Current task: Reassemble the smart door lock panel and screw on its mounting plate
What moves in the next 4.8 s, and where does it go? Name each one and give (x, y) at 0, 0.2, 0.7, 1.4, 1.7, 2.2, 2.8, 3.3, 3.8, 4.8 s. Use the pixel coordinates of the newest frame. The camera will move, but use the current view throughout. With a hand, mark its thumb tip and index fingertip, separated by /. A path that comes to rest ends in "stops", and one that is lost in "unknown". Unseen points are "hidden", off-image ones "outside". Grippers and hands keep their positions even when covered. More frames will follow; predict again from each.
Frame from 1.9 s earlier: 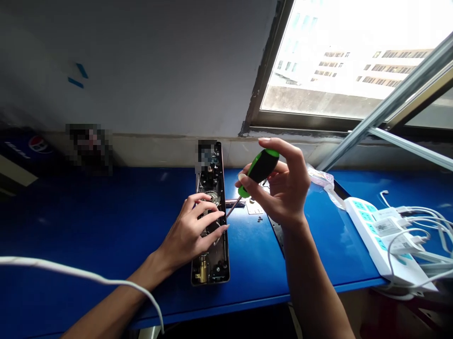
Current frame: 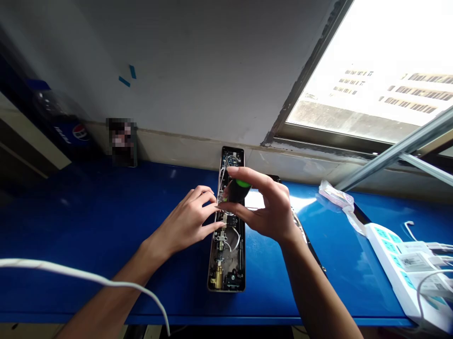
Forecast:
green and black screwdriver: (238, 190) (236, 190) (242, 194) (244, 192) (244, 194) (238, 190) (241, 192) (238, 191) (233, 193) (272, 203)
left hand: (222, 222)/(221, 214) (220, 221)/(220, 216) (217, 217)/(221, 218) (218, 216)/(220, 218) (218, 216)/(220, 218) (218, 216)/(220, 218) (218, 215)/(221, 218) (218, 216)/(221, 218) (218, 216)/(220, 219) (243, 217)/(248, 218)
right hand: (225, 204)/(229, 169) (239, 196)/(234, 163) (243, 195)/(242, 171) (240, 200)/(237, 169) (239, 201)/(236, 171) (244, 192)/(228, 166) (236, 203)/(230, 175) (237, 199)/(223, 168) (234, 205)/(216, 171) (265, 207)/(264, 198)

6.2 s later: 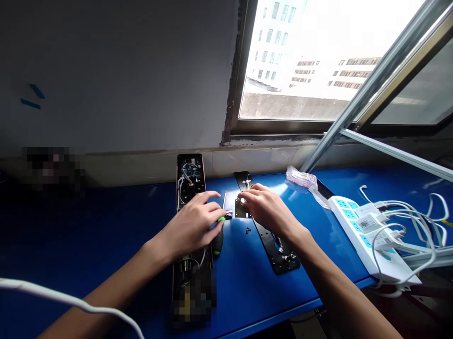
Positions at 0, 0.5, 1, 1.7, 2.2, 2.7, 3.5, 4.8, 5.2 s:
small square metal cover plate: (242, 207) (191, 227) (191, 229) (191, 226) stops
white wrapped connector cable: (277, 242) (277, 242) (277, 242) (249, 192) (245, 210) (218, 200) (226, 189) (221, 196) (219, 202)
left hand: (221, 221)/(226, 220) (173, 218)/(184, 207) (179, 222)/(188, 212) (227, 217)/(233, 217) (209, 187)/(216, 169) (188, 172)/(194, 169) (191, 180)/(185, 155) (196, 182)/(195, 164) (196, 181)/(193, 163)
right hand: (243, 203)/(238, 204) (193, 220)/(185, 215) (192, 222)/(188, 214) (252, 201)/(250, 200) (231, 196)/(233, 194) (195, 176)/(189, 167) (201, 170)/(198, 172) (204, 171)/(196, 173) (204, 173)/(197, 178)

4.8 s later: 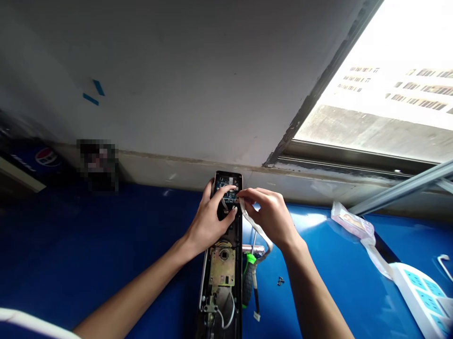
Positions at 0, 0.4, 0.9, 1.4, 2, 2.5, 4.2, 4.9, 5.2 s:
white wrapped connector cable: (269, 245) (266, 252) (273, 246) (272, 250) (259, 258) (280, 268) (220, 206) (248, 242) (274, 275)
long black mounting plate: (296, 274) (296, 274) (296, 274) (296, 274) (296, 274) (308, 280) (266, 239) (250, 241) (249, 248)
left hand: (233, 208)/(236, 186) (234, 207)/(235, 186) (234, 208)/(236, 187) (234, 207)/(237, 189) (239, 217)/(250, 195) (287, 264)/(280, 267) (206, 196)/(213, 194) unknown
right hand: (246, 199)/(237, 199) (246, 201)/(236, 205) (246, 202)/(236, 201) (245, 203)/(238, 204) (258, 206)/(252, 200) (283, 255)/(301, 245) (258, 203)/(264, 210) (246, 210)/(252, 216) (246, 212)/(251, 218)

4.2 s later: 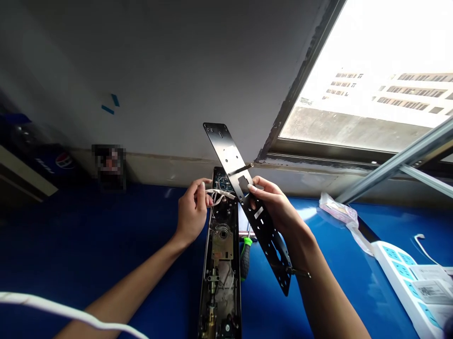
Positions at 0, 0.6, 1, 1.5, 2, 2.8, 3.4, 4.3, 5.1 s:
white wrapped connector cable: (218, 194) (241, 217) (261, 236) (238, 244) (288, 230) (273, 229) (273, 236) (246, 251) (246, 251)
long black mounting plate: (251, 205) (240, 208) (238, 209) (229, 234) (223, 239) (224, 248) stops
right hand: (247, 185)/(253, 193) (238, 191)/(244, 198) (238, 191)/(243, 198) (230, 200)/(236, 185) (238, 203)/(229, 204) (232, 207)/(234, 206) (226, 215)/(228, 218) (234, 203)/(241, 201) (229, 202)/(243, 200)

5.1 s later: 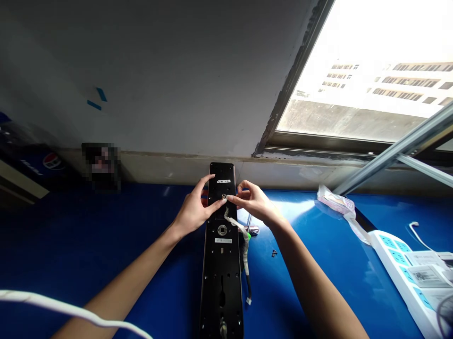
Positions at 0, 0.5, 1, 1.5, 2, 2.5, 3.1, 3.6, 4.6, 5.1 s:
green and black screwdriver: (246, 246) (246, 246) (246, 246) (270, 247) (312, 208) (339, 213) (357, 229) (337, 228) (353, 222) (360, 193)
white wrapped connector cable: (246, 245) (246, 245) (245, 248) (263, 240) (238, 236) stops
small black screw: hidden hidden hidden hidden hidden hidden hidden (273, 255) (275, 246) (278, 229)
left hand: (227, 200)/(216, 176) (227, 199)/(219, 175) (239, 219)/(246, 212) (246, 230)/(252, 225) (269, 251)/(263, 256) (270, 254)/(270, 261) (266, 250)/(266, 260) (264, 252)/(262, 257) (276, 248)/(269, 250) (270, 232)/(265, 235)
right hand: (227, 197)/(241, 195) (229, 196)/(242, 199) (238, 251)/(242, 247) (250, 244)/(257, 238) (294, 211)/(294, 205) (309, 212)/(305, 203) (312, 223)/(309, 217) (297, 222)/(296, 217) (311, 217)/(309, 213) (314, 189)/(328, 168)

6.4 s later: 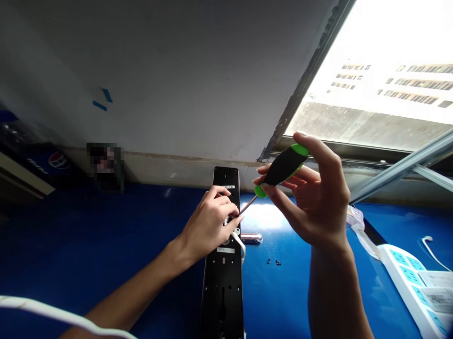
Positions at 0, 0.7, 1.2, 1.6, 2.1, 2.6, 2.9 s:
green and black screwdriver: (278, 173) (277, 163) (259, 169) (262, 174) (265, 181) (262, 181) (261, 179)
small black screw: (239, 215) (243, 196) (242, 196) (243, 199) stops
left hand: (242, 218)/(238, 222) (238, 215)/(237, 191) (238, 216)/(235, 191) (239, 214)/(235, 192) (239, 215)/(236, 194) stops
right hand: (263, 193)/(294, 138) (262, 181)/(295, 134) (250, 184)/(267, 144) (256, 184)/(265, 147) (265, 184)/(270, 159) (253, 187)/(261, 160) (259, 189)/(265, 154)

